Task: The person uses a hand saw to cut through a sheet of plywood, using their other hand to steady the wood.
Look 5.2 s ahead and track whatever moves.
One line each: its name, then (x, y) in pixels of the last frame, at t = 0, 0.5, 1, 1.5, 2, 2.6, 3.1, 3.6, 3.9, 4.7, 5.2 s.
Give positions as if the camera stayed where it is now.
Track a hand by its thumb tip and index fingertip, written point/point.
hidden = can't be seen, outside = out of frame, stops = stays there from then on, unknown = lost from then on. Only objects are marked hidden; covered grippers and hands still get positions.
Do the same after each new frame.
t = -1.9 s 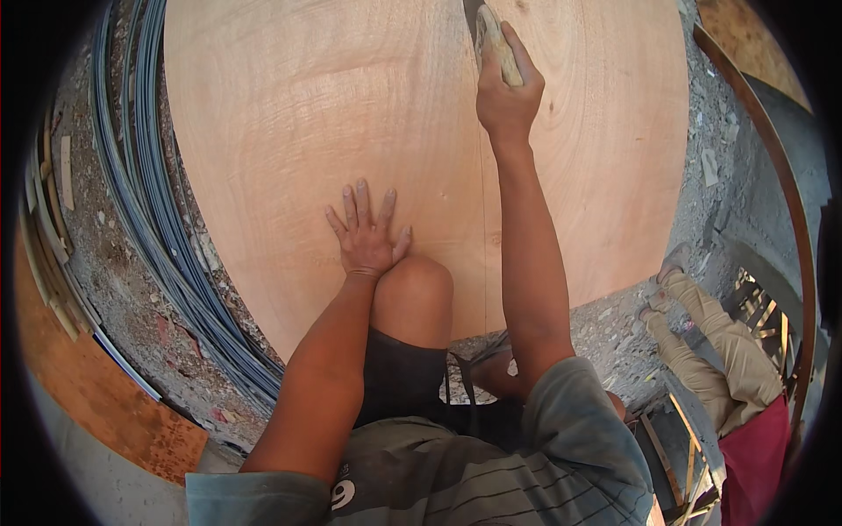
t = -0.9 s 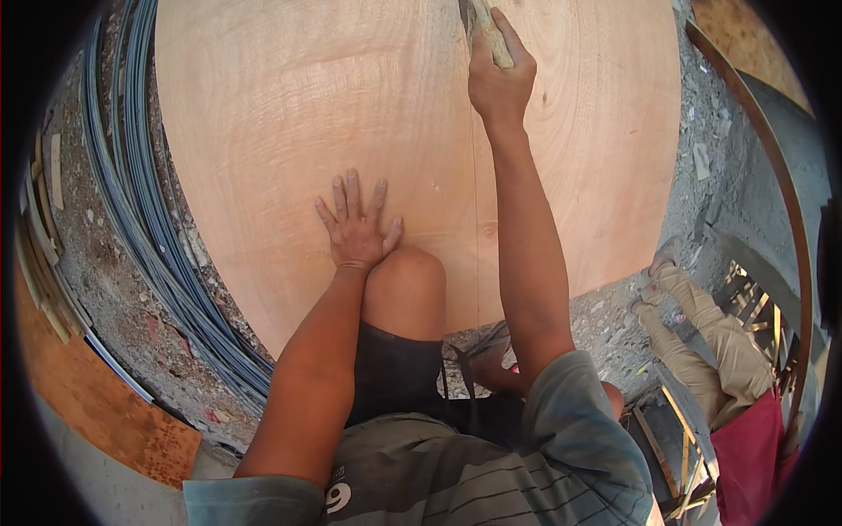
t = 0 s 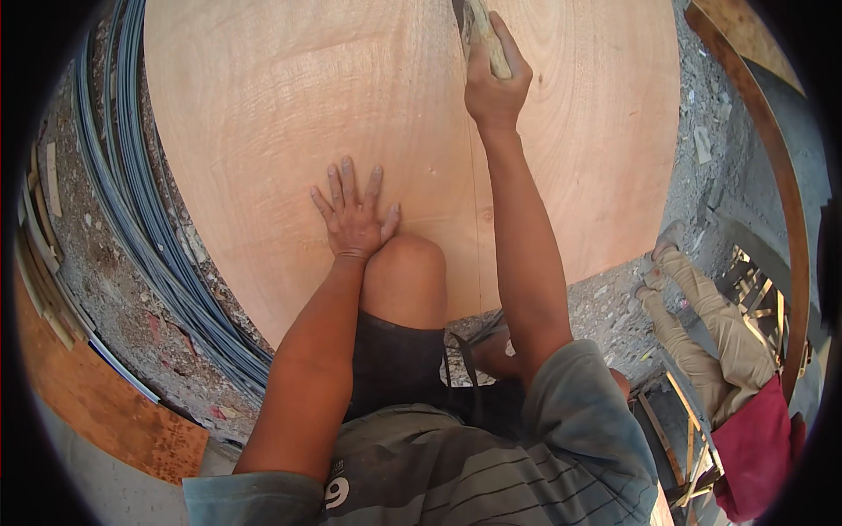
hand saw with pale handle: (470, 9) (456, 3) outside (460, 1) (470, 5) (477, 10) (471, 11) (467, 18) (488, 79) (484, 131) (484, 135)
right hand: (476, 53)/(494, 26) (460, 31)/(476, 9) (463, 31)/(486, 6) (475, 45)/(479, 11) (483, 45)/(487, 18) (483, 55)/(490, 29) (481, 56)/(483, 27) (478, 66)/(482, 35) (500, 124)/(506, 85) (493, 185)/(501, 142) (495, 195)/(505, 153)

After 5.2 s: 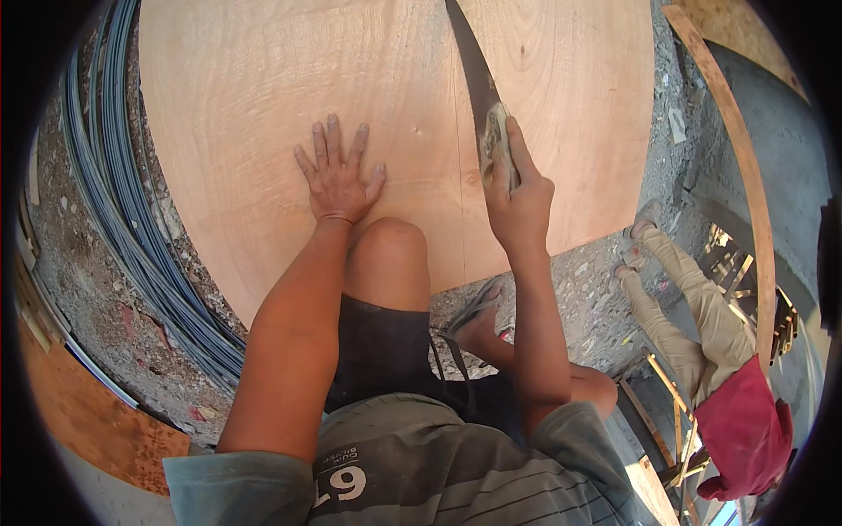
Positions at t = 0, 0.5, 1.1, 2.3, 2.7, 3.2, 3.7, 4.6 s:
hand saw with pale handle: (485, 99) (489, 117) (489, 123) (477, 50) (484, 46) (466, 41) stops
right hand: (500, 147)/(510, 108) (500, 168)/(511, 128) (503, 166)/(512, 127) (490, 94)/(499, 65) (493, 92)/(498, 60) (438, 254)/(470, 222) (424, 268)/(432, 264) (444, 237)/(462, 209)

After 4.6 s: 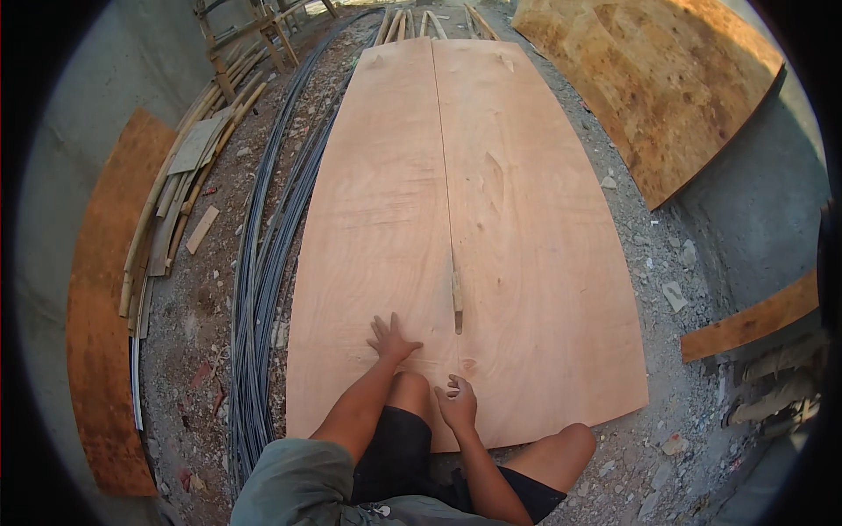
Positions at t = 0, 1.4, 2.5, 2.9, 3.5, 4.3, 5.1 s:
hand saw with pale handle: (455, 275) (463, 327) (465, 309) (468, 337) (460, 304) (466, 357) (466, 370)
left hand: (422, 347)/(390, 314) (434, 344)/(390, 307) (439, 343)/(396, 305) (436, 345)/(393, 307) (440, 343)/(398, 305) (435, 344)/(393, 307) (433, 343)/(392, 306)
right hand: (435, 389)/(452, 376) (468, 355)/(468, 343) (467, 331)/(467, 321) (474, 370)/(472, 356) (460, 324)/(459, 314) (468, 383)/(466, 371) (469, 398)/(468, 388)

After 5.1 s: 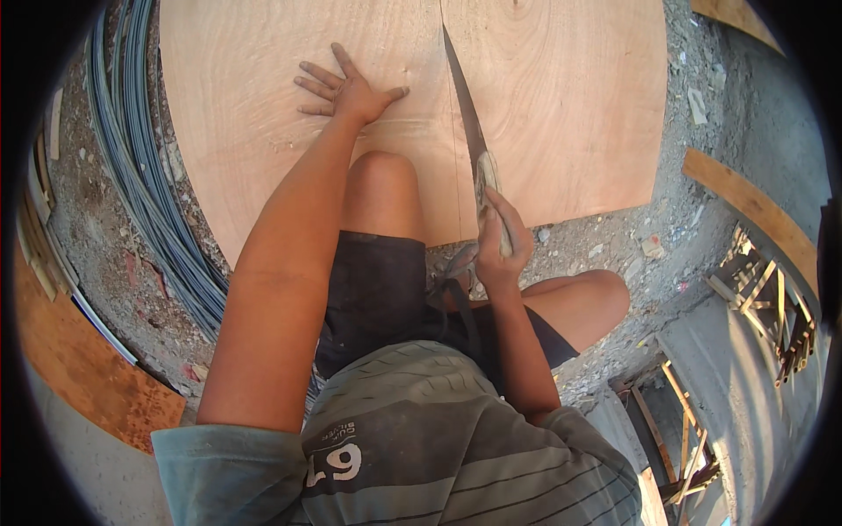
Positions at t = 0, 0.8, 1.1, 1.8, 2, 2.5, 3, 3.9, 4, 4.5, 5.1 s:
hand saw with pale handle: (478, 146) (466, 70) (477, 131) (464, 62) (467, 130) (458, 89) (471, 96) (473, 83) (469, 108) (467, 128) (476, 214)
left hand: (407, 93)/(331, 47) (414, 92)/(338, 44) (413, 94)/(337, 45) (410, 89)/(334, 42) (406, 93)/(329, 47) (413, 93)/(336, 42) (417, 159)/(378, 76) unknown
right hand: (490, 200)/(486, 181) (476, 112)/(474, 95) (491, 188)/(487, 168) (474, 96)/(471, 79) (480, 182)/(478, 162) (467, 129)/(466, 111) (473, 133)/(475, 114) (481, 110)/(480, 91) (482, 142)/(480, 122) (475, 165)/(476, 146) (482, 264)/(479, 246)

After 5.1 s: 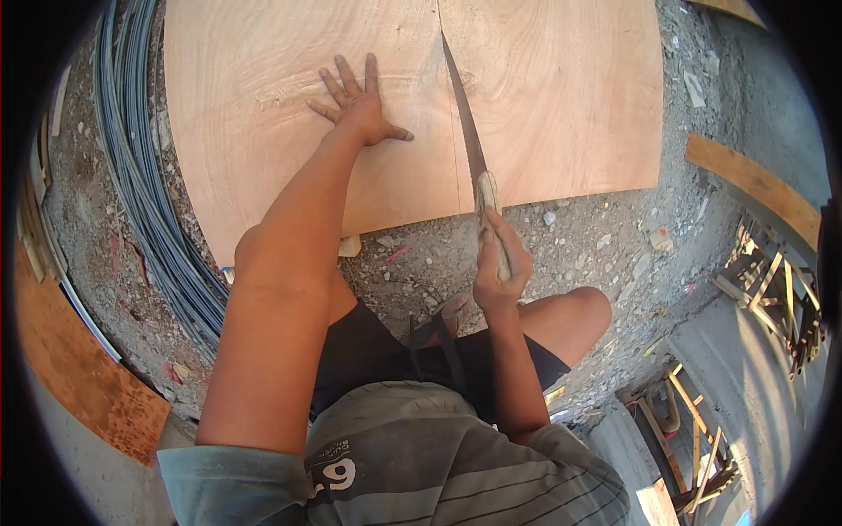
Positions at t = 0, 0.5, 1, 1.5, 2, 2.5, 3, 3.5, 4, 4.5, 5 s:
hand saw with pale handle: (476, 158) (481, 176) (485, 178) (480, 179) (487, 180) (481, 178) (479, 171) (467, 92) stops
right hand: (486, 223)/(482, 202) (494, 240)/(490, 217) (499, 244)/(495, 222) (491, 243)/(488, 218) (498, 247)/(493, 225) (490, 248)/(487, 226) (492, 228)/(487, 207) (472, 140)/(538, 117) (391, 269)/(394, 230) (400, 244)/(396, 219) (460, 167)/(517, 138)

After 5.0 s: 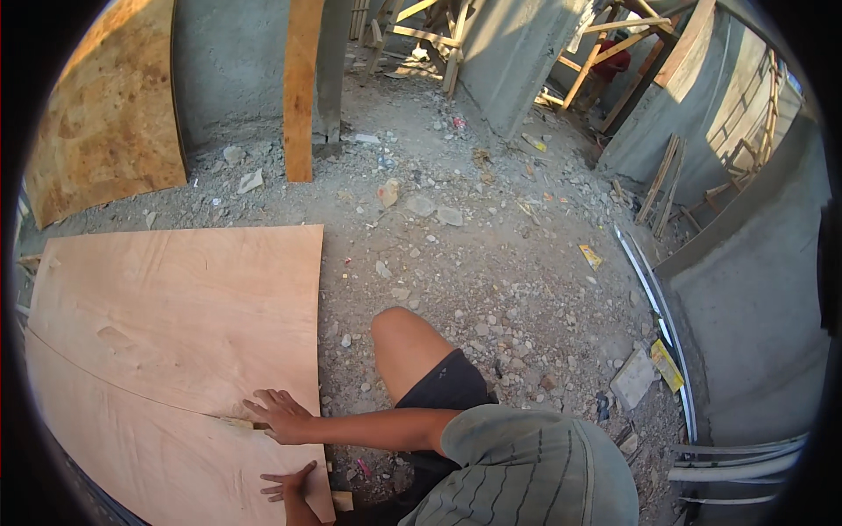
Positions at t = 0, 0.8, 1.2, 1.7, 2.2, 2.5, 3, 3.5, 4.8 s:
hand saw with pale handle: (237, 422) (244, 415) (234, 408) (238, 408) (242, 407) (293, 419) (289, 422) (288, 422) (299, 425)
left hand: (311, 467)/(257, 477) (320, 454)/(266, 466) (317, 447)/(263, 456) unknown
right hand: (266, 428)/(243, 397) (265, 412)/(255, 402) (255, 405)/(243, 396) (259, 405)/(247, 398) (267, 405)/(251, 397) (331, 419)/(309, 412) (330, 421)/(308, 413) (331, 421)/(309, 415) (338, 420)/(319, 416)

